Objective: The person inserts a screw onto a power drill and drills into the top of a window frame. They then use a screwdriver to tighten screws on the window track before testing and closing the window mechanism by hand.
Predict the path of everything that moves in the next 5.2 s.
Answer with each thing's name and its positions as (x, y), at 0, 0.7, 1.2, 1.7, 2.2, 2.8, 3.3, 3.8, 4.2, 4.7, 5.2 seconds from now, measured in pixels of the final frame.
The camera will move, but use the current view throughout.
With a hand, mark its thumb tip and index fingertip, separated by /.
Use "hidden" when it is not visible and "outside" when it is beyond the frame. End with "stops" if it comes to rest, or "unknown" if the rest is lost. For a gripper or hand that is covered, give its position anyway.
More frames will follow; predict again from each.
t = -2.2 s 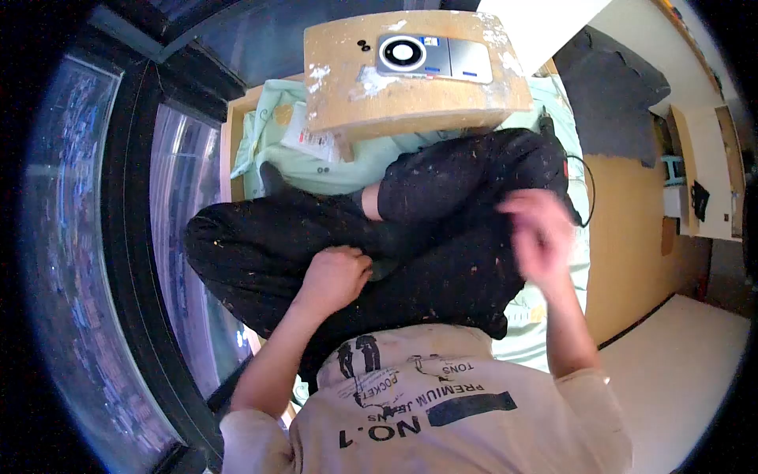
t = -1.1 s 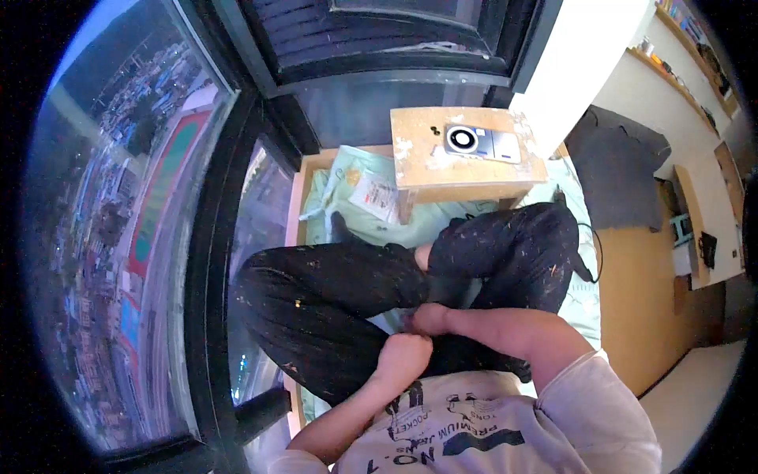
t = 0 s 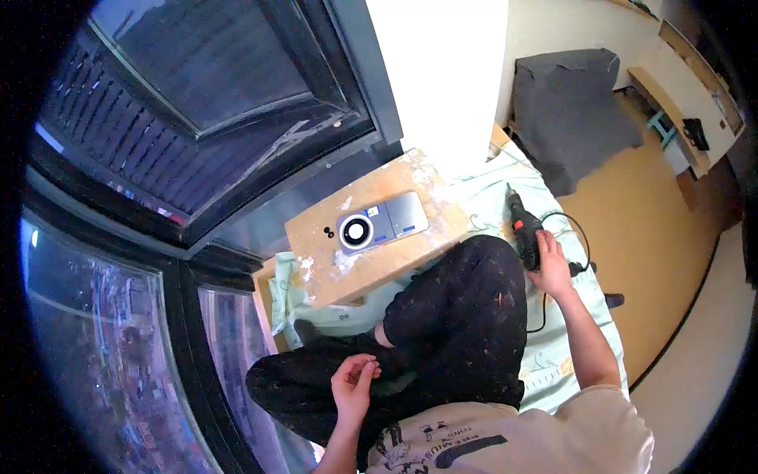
black and red corded power drill: (526, 231) (543, 229) (581, 299) (332, 419) (342, 405) (319, 408) (319, 408) (319, 408) (319, 408) (319, 408) (350, 409)
small black hinged screw cap: (328, 232) (328, 232) (328, 232) (328, 232) (328, 232) (289, 344) (305, 377) (311, 382) (314, 383) (304, 383) (277, 376)
small silver screw: hidden hidden hidden hidden hidden hidden (310, 384) (312, 386) (311, 384) (296, 381) (271, 381)
left hand: (373, 364)/(373, 359) (370, 370)/(372, 363) (372, 321)/(383, 318) (295, 373)/(300, 352) (308, 369)/(314, 357) (304, 406)/(309, 405) (311, 390)/(310, 383) (313, 388)/(303, 380) (317, 390)/(301, 379) (296, 389)/(294, 382) (269, 388)/(267, 378)
right hand: (531, 270)/(541, 230) (557, 255)/(562, 227) (575, 375)/(594, 330) (424, 434)/(378, 396) (325, 264)/(319, 253) (290, 346)/(286, 340) (305, 375)/(299, 370) (308, 381)/(300, 376) (310, 382)/(300, 379) (365, 396)/(350, 381) (429, 411)/(379, 389)

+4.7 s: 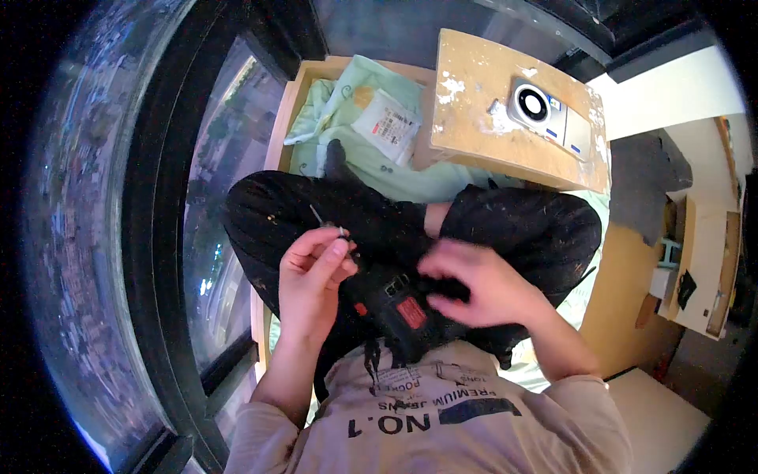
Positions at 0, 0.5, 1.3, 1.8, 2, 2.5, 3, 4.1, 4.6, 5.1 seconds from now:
black and red corded power drill: (392, 303) (390, 306) (462, 309) (470, 310) (470, 308) (461, 321) (378, 252) (295, 57) (298, 66) (296, 88)
small black hinged screw cap: (346, 241) (302, 210) (331, 175) (346, 174) (347, 178) (342, 190) (326, 87) outside outside outside
small silver screw: (342, 233) (293, 215) (327, 181) (341, 179) (342, 182) (341, 191) (324, 87) outside outside outside
left hand: (336, 247)/(337, 233) (286, 226)/(287, 207) (309, 182)/(319, 172) (323, 175)/(336, 168) (325, 180)/(337, 173) (324, 185)/(337, 182) (310, 85)/(330, 87) outside outside (256, 53)/(330, 53)
right hand: (437, 301)/(429, 271) (454, 341)/(430, 291) (509, 361)/(517, 319) (504, 382)/(513, 325) (505, 384)/(514, 323) (504, 385)/(510, 322) (430, 337)/(435, 257) (343, 224)/(365, 139) (334, 237)/(359, 154) (313, 235)/(342, 156)

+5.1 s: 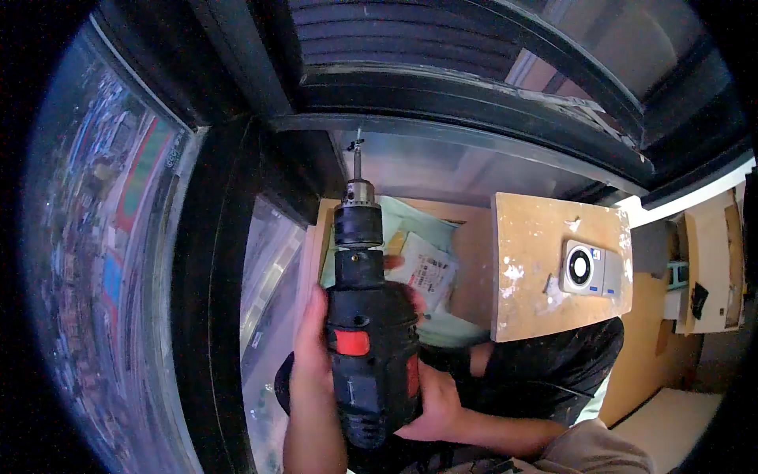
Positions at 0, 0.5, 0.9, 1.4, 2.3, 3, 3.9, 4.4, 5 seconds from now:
black and red corded power drill: (370, 332) (366, 329) (367, 321) (364, 316) (365, 316) (364, 315) (364, 315) (363, 312) (447, 392)
left hand: (301, 275)/(390, 262) (294, 280)/(390, 267) (299, 266)/(394, 257) (293, 258)/(390, 253) (301, 257)/(391, 249) (301, 255)/(392, 249) (300, 254)/(391, 245) (298, 253)/(393, 246) (349, 341)/(362, 361)
right hand: (384, 422)/(404, 352) (373, 425)/(396, 350) (373, 417)/(398, 345) (372, 412)/(400, 341) (371, 407)/(401, 338) (370, 408)/(400, 339) (369, 407)/(399, 339) (372, 408)/(401, 339) outside/(482, 424)

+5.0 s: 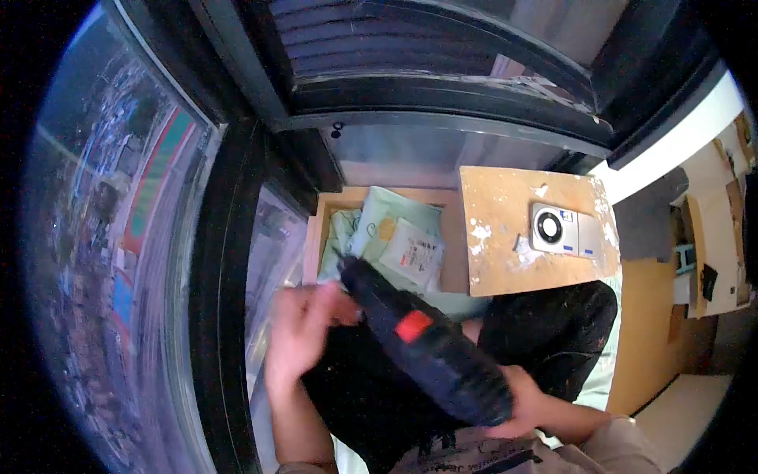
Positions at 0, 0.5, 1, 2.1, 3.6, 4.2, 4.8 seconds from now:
black and red corded power drill: (424, 340) (491, 381) (484, 370) (514, 371) (608, 306) (616, 275) (609, 271)
small black hinged screw cap: (336, 129) (341, 130) (344, 125) (361, 130) hidden hidden hidden
left hand: (330, 278)/(344, 304) (330, 139)/(334, 135) (328, 134)/(332, 128) (469, 388)/(468, 378) unknown
right hand: (476, 433)/(460, 373) (539, 437)/(524, 410) (530, 426)/(513, 401) (535, 407)/(532, 394) (609, 333)/(601, 325) (630, 300)/(618, 294) (619, 296)/(615, 299)

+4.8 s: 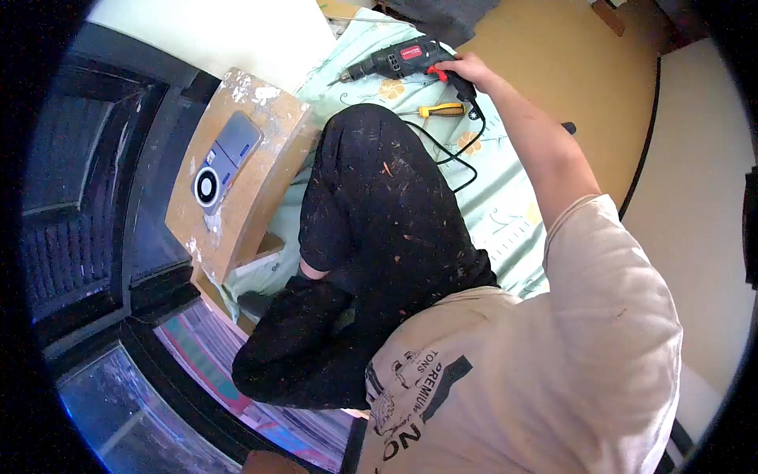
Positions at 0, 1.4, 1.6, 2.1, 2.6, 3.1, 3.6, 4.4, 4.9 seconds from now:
yellow and black screwdriver: (431, 111) (420, 71) (389, 99) (375, 153) (367, 159) (378, 154) (376, 154) (373, 155) (379, 158)
left hand: (206, 426)/(192, 412) (213, 442)/(209, 425) outside (129, 294)/(121, 295) (129, 288)/(124, 292) (130, 292)/(124, 293) (129, 287)/(125, 292) (126, 287)/(126, 292) (129, 291)/(132, 287)
right hand: (435, 67)/(443, 71) (408, 83)/(414, 77) (370, 120)/(374, 111) (360, 170)/(358, 153) (346, 177)/(348, 163) (360, 173)/(361, 156) (359, 171)/(359, 155) (355, 174)/(353, 158) (363, 175)/(358, 156)

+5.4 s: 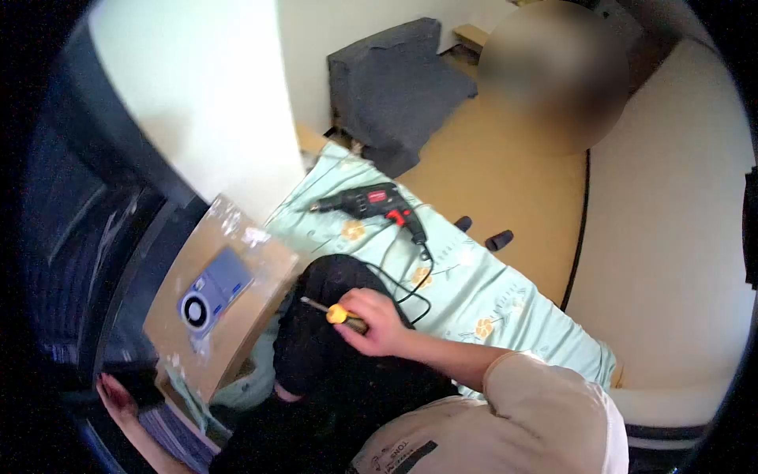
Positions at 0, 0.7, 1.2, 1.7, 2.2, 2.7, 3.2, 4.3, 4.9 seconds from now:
yellow and black screwdriver: (339, 315) (340, 316) (341, 316) (342, 315) (341, 315) (341, 315) (338, 317) (333, 318) (329, 337)
left hand: (102, 379)/(104, 370) (101, 372)/(103, 364) (90, 364)/(94, 361) (87, 365)/(91, 360) (93, 371)/(96, 362) (102, 379)/(103, 370) (104, 374)/(112, 380) (160, 391)/(165, 381) (155, 401)/(158, 398)
right hand: (338, 326)/(340, 311) (342, 327)/(345, 312) (343, 328)/(347, 312) (344, 327)/(347, 311) (343, 327)/(346, 312) (341, 328)/(345, 312) (338, 329)/(341, 314) (335, 330)/(337, 318) (331, 346)/(336, 341)

